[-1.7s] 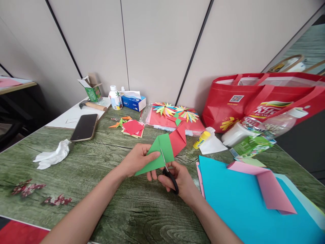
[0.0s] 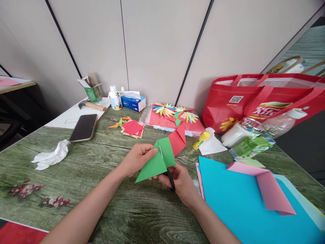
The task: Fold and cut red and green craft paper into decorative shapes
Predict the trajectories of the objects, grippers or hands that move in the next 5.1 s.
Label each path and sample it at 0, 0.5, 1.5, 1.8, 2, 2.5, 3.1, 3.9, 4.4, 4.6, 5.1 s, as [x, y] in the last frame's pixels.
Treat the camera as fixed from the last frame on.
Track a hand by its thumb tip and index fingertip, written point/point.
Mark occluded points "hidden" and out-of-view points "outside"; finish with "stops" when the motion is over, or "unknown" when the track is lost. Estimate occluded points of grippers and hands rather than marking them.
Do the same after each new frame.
black-handled scissors: [169, 174] [169, 174] [171, 176] [170, 176] [171, 176] [171, 178] [171, 168] [184, 153] [183, 160] [184, 161] [169, 171]
folded green paper triangle: [156, 161] [156, 162] [156, 170] [155, 170] [155, 169] [155, 171] [144, 159] [141, 170] stops
large folded red paper: [178, 140] [178, 140] [178, 140] [178, 140] [178, 140] [178, 140] [178, 140] [176, 143] [166, 142] [169, 146] [160, 129]
left hand: [161, 151]/[157, 159] [160, 150]/[155, 159] [157, 151]/[147, 161] [157, 151]/[147, 160] [157, 151]/[148, 161] [158, 151]/[148, 161] [145, 144]/[143, 150] [167, 163]/[171, 156] [165, 153]/[166, 155] [166, 154]/[168, 158] [156, 143]/[152, 150]
right hand: [158, 179]/[160, 171] [158, 178]/[162, 171] [159, 181]/[164, 166] [160, 181]/[164, 166] [160, 181]/[164, 167] [159, 178]/[164, 169] [164, 168]/[164, 161] [178, 152]/[183, 150] [171, 158]/[181, 155] [174, 158]/[181, 155] [159, 177]/[160, 164]

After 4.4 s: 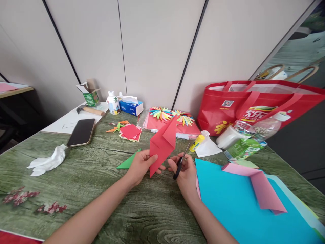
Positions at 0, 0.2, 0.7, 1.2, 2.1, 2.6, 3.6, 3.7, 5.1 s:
black-handled scissors: [180, 163] [181, 163] [167, 173] stops
large folded red paper: [162, 145] [165, 149] [157, 133] [162, 141] [161, 142] [161, 142] [160, 144] [160, 144] [162, 148]
left hand: [162, 156]/[163, 158] [163, 157]/[165, 161] [153, 146]/[149, 153] [157, 155]/[153, 158] [157, 156]/[152, 160] [157, 156]/[152, 161] [154, 147]/[155, 158] [155, 149]/[156, 158] [159, 155]/[158, 166]
right hand: [168, 161]/[178, 158] [171, 160]/[178, 158] [156, 180]/[158, 167] [157, 180]/[156, 169] [158, 179]/[156, 171] [157, 179]/[156, 173] [157, 177]/[157, 175] [156, 179]/[158, 173] [156, 178]/[161, 175]

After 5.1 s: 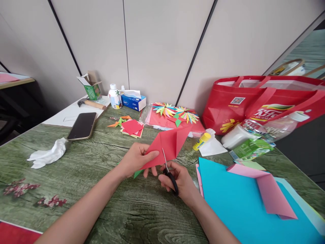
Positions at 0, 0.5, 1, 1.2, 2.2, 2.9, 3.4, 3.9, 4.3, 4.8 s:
large folded red paper: [166, 146] [164, 147] [162, 147] [163, 150] [163, 151] [163, 151] [163, 153] [162, 153] [161, 153] [158, 154]
left hand: [162, 153]/[160, 164] [157, 144]/[159, 155] [159, 147]/[158, 154] [161, 150]/[159, 157] [161, 151]/[158, 158] [158, 146]/[158, 158] [159, 148]/[158, 160] [159, 149]/[157, 160] [156, 144]/[150, 155] [154, 145]/[152, 155]
right hand: [158, 177]/[163, 173] [158, 177]/[163, 173] [161, 187]/[157, 168] [160, 181]/[158, 167] [159, 176]/[159, 169] [158, 178]/[160, 171] [157, 178]/[160, 169] [157, 177]/[159, 171] [158, 177]/[161, 170] [156, 182]/[161, 166]

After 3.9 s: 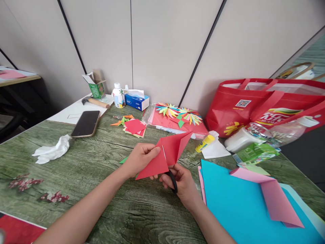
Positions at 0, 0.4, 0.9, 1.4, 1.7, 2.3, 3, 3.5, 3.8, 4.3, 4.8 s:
left hand: [163, 149]/[161, 160] [159, 144]/[153, 155] [158, 145]/[155, 155] [157, 144]/[155, 154] [155, 141]/[151, 152] [157, 144]/[154, 155] [160, 147]/[156, 158] [161, 151]/[155, 162] [161, 150]/[154, 161] [158, 152]/[151, 162] [158, 151]/[151, 161]
right hand: [160, 177]/[162, 171] [161, 177]/[163, 171] [159, 182]/[164, 167] [164, 179]/[163, 167] [163, 178]/[161, 166] [164, 172]/[166, 164] [159, 186]/[165, 167] [160, 184]/[166, 167] [160, 186]/[166, 169] [159, 184]/[164, 170] [158, 182]/[163, 171]

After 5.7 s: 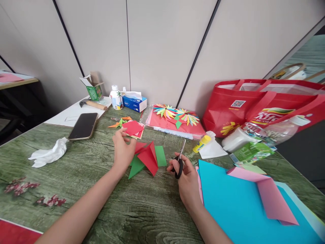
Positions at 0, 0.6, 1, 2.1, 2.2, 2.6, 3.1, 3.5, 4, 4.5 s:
black-handled scissors: [179, 161] [175, 163] [180, 161] [184, 162] [185, 161] [179, 166] [167, 171] stops
large folded red paper: [149, 159] [153, 161] [163, 160] [170, 165] [169, 156] [167, 152] [158, 138] [160, 142] stops
left hand: [133, 138]/[128, 129] [154, 156]/[154, 160] [158, 162]/[164, 161] [168, 162]/[161, 166] [167, 158]/[160, 161] [167, 162]/[164, 165] [158, 149]/[155, 153] [159, 152]/[156, 157] stops
right hand: [174, 160]/[176, 155] [170, 162]/[171, 157] [173, 161]/[177, 155] [174, 162]/[179, 154] [174, 161]/[181, 153] [168, 166]/[175, 156] [160, 176]/[161, 165] [162, 176]/[158, 164] [161, 176]/[158, 165] [159, 176]/[158, 167]

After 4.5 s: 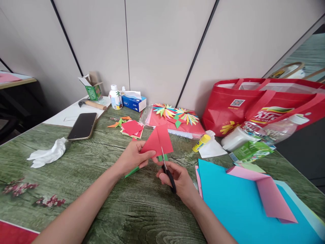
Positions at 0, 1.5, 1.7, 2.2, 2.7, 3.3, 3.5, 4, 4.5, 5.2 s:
large folded red paper: [158, 142] [156, 145] [155, 146] [158, 151] [158, 151] [157, 151] [158, 151] [157, 152] [156, 154] [157, 160]
left hand: [159, 152]/[156, 158] [154, 146]/[156, 158] [154, 146]/[156, 155] [158, 152]/[159, 160] [159, 154]/[159, 162] [160, 154]/[160, 163] [160, 153]/[159, 163] [159, 151]/[158, 161] [159, 150]/[157, 159] [161, 153]/[159, 163]
right hand: [158, 176]/[157, 166] [159, 175]/[157, 170] [158, 176]/[157, 172] [155, 181]/[160, 170] [156, 181]/[160, 171] [156, 178]/[160, 172] [156, 178]/[160, 173] [157, 176]/[160, 173] [155, 179]/[160, 169] [155, 179]/[159, 168]

